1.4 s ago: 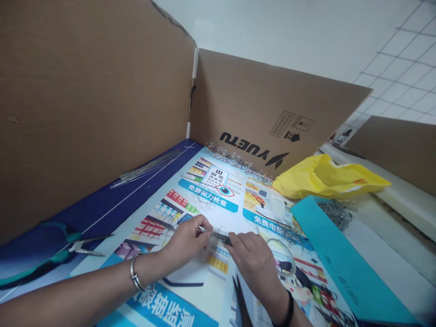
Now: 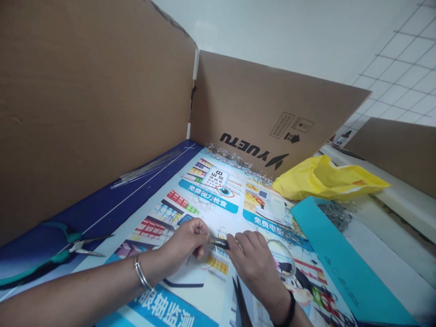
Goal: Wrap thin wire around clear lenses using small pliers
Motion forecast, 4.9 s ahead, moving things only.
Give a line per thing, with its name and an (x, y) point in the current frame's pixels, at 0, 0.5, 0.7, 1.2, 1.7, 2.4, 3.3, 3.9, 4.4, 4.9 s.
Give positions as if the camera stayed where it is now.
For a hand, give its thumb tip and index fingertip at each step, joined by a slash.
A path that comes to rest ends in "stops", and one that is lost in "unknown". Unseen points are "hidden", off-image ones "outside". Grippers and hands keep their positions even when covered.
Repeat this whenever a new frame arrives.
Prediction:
small black pliers: (223, 243) (221, 245) (221, 244) (223, 244) (223, 244) (224, 243) (225, 244) (232, 241) (227, 243) (227, 243)
clear lens with thin wire: (207, 250) (206, 250) (207, 250) (208, 251) (208, 250) (208, 249) (208, 251) (208, 250) (211, 258) (208, 248)
left hand: (211, 237)/(207, 237) (210, 239)/(207, 238) (211, 236)/(207, 237) (211, 237)/(207, 237) (211, 238)/(208, 237) (213, 233)/(208, 233) (214, 236)/(208, 235) (212, 234)/(207, 234) (217, 247)/(213, 245) (214, 233)/(208, 233)

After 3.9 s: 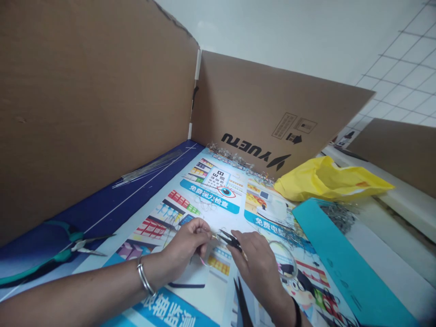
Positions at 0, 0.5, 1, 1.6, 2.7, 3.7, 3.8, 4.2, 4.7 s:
left hand: (213, 234)/(208, 234) (218, 248)/(214, 245) (215, 233)/(209, 234) (213, 228)/(207, 228) (216, 235)/(211, 236) (215, 234)/(210, 234) (213, 234)/(209, 235) (214, 234)/(210, 235) (213, 237)/(209, 236)

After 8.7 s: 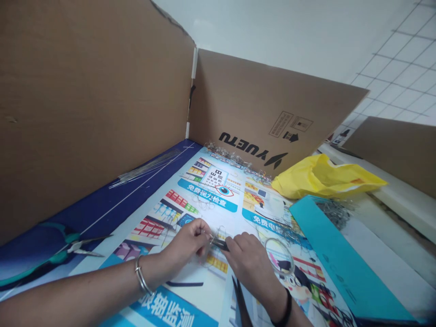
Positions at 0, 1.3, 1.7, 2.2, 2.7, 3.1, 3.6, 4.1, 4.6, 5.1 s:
small black pliers: (222, 245) (221, 246) (219, 248) (219, 248) (233, 238) (231, 243) (223, 252) (233, 244) stops
clear lens with thin wire: (208, 249) (207, 249) (207, 250) (207, 250) (208, 252) (209, 254) (208, 254) (214, 254) (212, 264) (216, 259)
left hand: (210, 239)/(209, 237) (210, 237)/(209, 236) (211, 235)/(208, 236) (211, 237)/(208, 236) (211, 235)/(208, 236) (213, 237)/(209, 237) (214, 235)/(209, 237) (217, 242)/(217, 244) (217, 251)/(224, 251) (220, 244)/(221, 249)
right hand: (225, 250)/(226, 245) (224, 251)/(225, 247) (224, 251)/(224, 246) (224, 250)/(223, 246) (231, 243)/(228, 238) (227, 248)/(226, 244) (231, 255)/(220, 249) (229, 248)/(229, 253) (227, 247)/(228, 252) (225, 246)/(226, 252)

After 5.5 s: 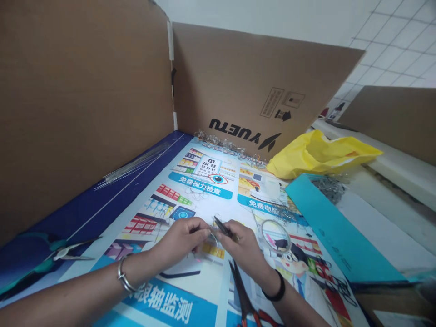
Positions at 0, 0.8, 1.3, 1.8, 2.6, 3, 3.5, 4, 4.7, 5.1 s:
small black pliers: (224, 229) (225, 235) (223, 238) (231, 230) (246, 216) (247, 223) (235, 235) stops
left hand: (209, 231)/(209, 239) (205, 218)/(203, 223) (210, 218)/(204, 224) (211, 224)/(204, 231) (211, 225)/(203, 234) (213, 229)/(207, 236) (216, 232)/(210, 239) (217, 233)/(209, 241) (217, 232)/(210, 240) (216, 230)/(208, 238)
right hand: (219, 233)/(221, 238) (210, 238)/(225, 242) (208, 246)/(224, 244) (219, 231)/(234, 238) (235, 218)/(234, 217) (231, 229)/(231, 230) (222, 243)/(226, 243) (222, 240)/(226, 241) (220, 242)/(226, 243) (221, 238)/(228, 242)

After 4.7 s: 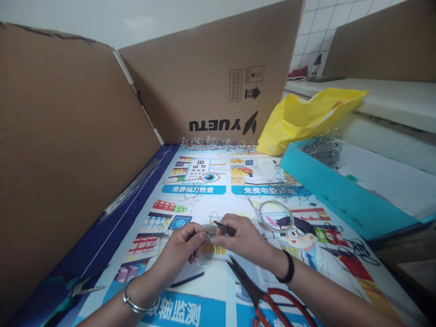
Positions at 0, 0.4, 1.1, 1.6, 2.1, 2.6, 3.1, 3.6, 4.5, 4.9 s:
small black pliers: (225, 229) (226, 226) (231, 220) (228, 223) (224, 231) (224, 229) (225, 230) (223, 232) (221, 238) (221, 240)
left hand: (207, 231)/(204, 240) (206, 230)/(203, 239) (203, 227)/(201, 235) (209, 234)/(205, 244) (210, 237)/(207, 245) (209, 236)/(206, 244) (211, 240)/(205, 248) stops
right hand: (214, 240)/(220, 239) (214, 235)/(221, 237) (218, 226)/(224, 231) (217, 231)/(217, 228) (213, 237)/(224, 242) (214, 236)/(224, 240) (213, 236)/(225, 240) (213, 238)/(227, 241) (215, 245)/(220, 244) (215, 248)/(220, 244)

